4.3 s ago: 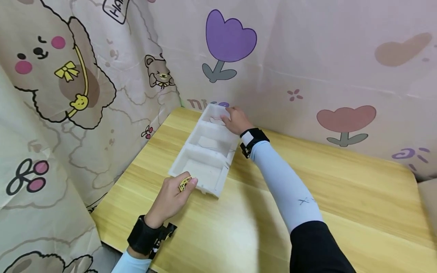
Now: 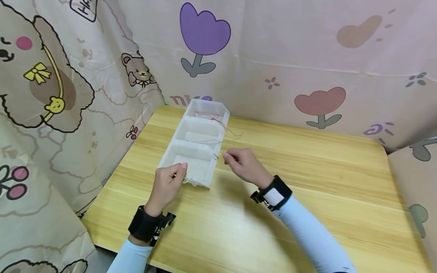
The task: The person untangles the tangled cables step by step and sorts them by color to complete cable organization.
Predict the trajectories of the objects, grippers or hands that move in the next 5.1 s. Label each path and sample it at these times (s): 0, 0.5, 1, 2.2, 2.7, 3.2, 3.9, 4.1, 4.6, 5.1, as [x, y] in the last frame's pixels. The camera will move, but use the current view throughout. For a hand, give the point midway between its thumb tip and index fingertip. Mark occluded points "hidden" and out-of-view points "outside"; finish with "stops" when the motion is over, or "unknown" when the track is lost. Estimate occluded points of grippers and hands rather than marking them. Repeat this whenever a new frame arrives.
tangled bundle of colored wires: [182, 177] [185, 181] [191, 180] [217, 167] [215, 166] [207, 163] [191, 162] [188, 164] [176, 177] [165, 182]
thin yellow wire: [208, 156] [191, 160] [189, 161] hidden hidden hidden hidden hidden hidden hidden
thin yellow wire: hidden hidden hidden hidden hidden [228, 168] [225, 159] [233, 158] [209, 143] [183, 153]
left hand: [181, 176] [185, 180] [192, 179] [218, 167] [222, 169] [212, 166] [199, 164] [195, 166] [182, 177] [172, 182]
right hand: [228, 161] [204, 168] [200, 167] [221, 168] [233, 175] [244, 163] [244, 169] [251, 166] [226, 147] [194, 156]

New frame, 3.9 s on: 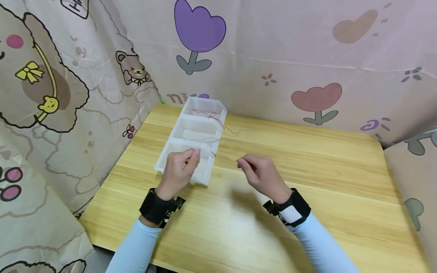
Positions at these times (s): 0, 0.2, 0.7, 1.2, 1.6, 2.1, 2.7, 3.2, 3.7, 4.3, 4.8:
tangled bundle of colored wires: [188, 161] [184, 163] [173, 175] [162, 181] [163, 182] [168, 179] [194, 165] [200, 162] [203, 161] stops
thin yellow wire: [222, 157] [230, 155] [205, 141] [179, 152] [176, 157] hidden hidden hidden hidden hidden hidden
thin yellow wire: hidden hidden hidden hidden hidden hidden hidden hidden [225, 159] [217, 167] [227, 163]
left hand: [196, 162] [192, 164] [179, 175] [169, 180] [170, 181] [176, 177] [192, 164] [208, 163] [208, 164] [215, 163] [216, 167]
right hand: [241, 167] [248, 164] [222, 145] [191, 155] [181, 157] [185, 156] [198, 166] [214, 167] [242, 157] [223, 174] [243, 167]

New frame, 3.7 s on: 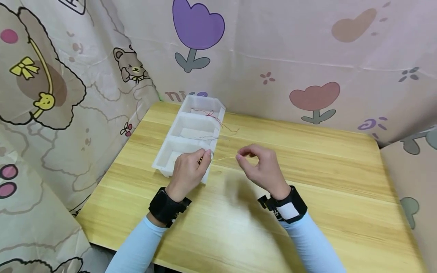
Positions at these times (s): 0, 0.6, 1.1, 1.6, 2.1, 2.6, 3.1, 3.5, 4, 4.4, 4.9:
tangled bundle of colored wires: [201, 159] [204, 162] [202, 162] [187, 164] [171, 166] [169, 169] [170, 169] [172, 169] [185, 163] [190, 160] [188, 161]
thin yellow wire: [224, 158] [216, 166] [226, 161] [222, 150] [218, 139] [188, 150] [179, 157] hidden hidden hidden hidden
thin red wire: hidden hidden hidden hidden [186, 165] [184, 168] [183, 167] [187, 168] [189, 162] [197, 157] [221, 155]
left hand: [207, 162] [214, 162] [215, 165] unknown
right hand: [240, 155] [222, 172] [241, 166] unknown

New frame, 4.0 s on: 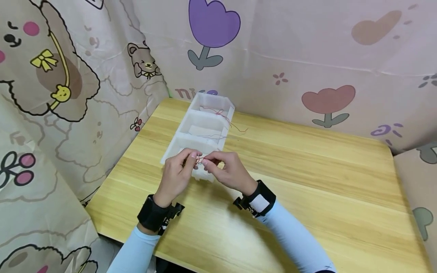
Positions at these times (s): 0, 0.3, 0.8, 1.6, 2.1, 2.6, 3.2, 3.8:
tangled bundle of colored wires: [195, 161] [201, 158] [199, 159] [206, 159] [185, 150] [189, 158] [187, 167] [186, 167]
thin red wire: [200, 160] [208, 156] [232, 155] [225, 163] [267, 130] [250, 113] [218, 104] [211, 109]
left hand: [200, 157] [210, 156] [207, 161] [215, 160] [191, 151] [195, 159] [193, 170] [194, 170]
right hand: [205, 165] [210, 164] [247, 155] [237, 170] [292, 157] [273, 129] [239, 112] [221, 107]

